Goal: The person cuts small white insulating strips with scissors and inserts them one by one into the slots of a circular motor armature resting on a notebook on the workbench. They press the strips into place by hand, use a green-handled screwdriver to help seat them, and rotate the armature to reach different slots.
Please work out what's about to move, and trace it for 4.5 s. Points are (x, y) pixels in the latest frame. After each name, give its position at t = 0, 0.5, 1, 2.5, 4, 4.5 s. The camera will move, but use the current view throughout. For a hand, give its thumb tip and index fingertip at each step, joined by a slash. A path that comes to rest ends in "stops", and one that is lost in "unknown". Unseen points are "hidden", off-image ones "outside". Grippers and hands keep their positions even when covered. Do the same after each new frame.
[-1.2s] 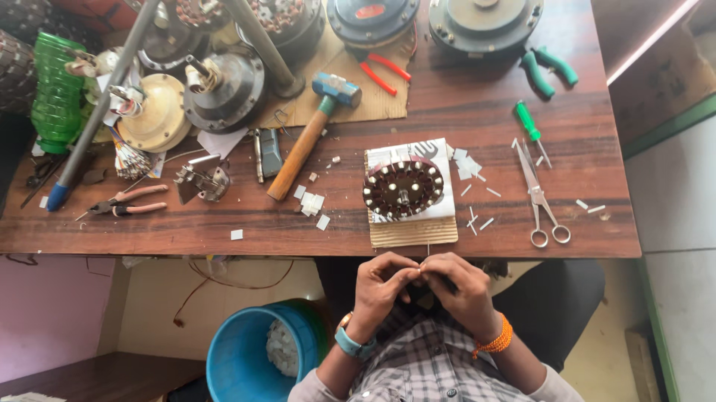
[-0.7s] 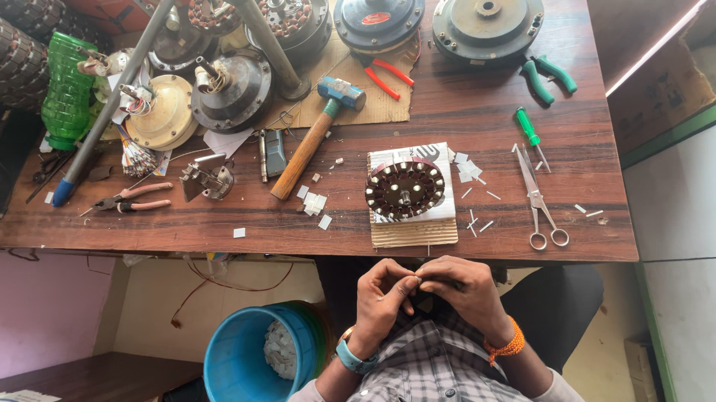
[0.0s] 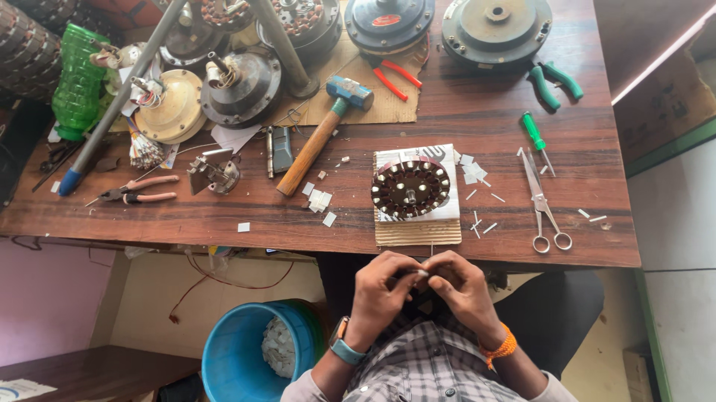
circular maroon motor armature: (411, 189) (411, 189) (411, 189) (422, 198) (434, 200) (437, 180)
small white insulating strip: (423, 274) (420, 269) (436, 281) (500, 288) (435, 230) hidden
left hand: (418, 275)/(419, 267) (418, 272)/(407, 232) (431, 297)/(437, 270) (423, 207)/(416, 182) (435, 207)/(436, 183) (440, 182)/(432, 155)
right hand: (430, 280)/(426, 269) (427, 271)/(423, 258) (445, 281)/(446, 281) (505, 287)/(508, 286) (428, 245)/(432, 230) (446, 218)/(456, 216)

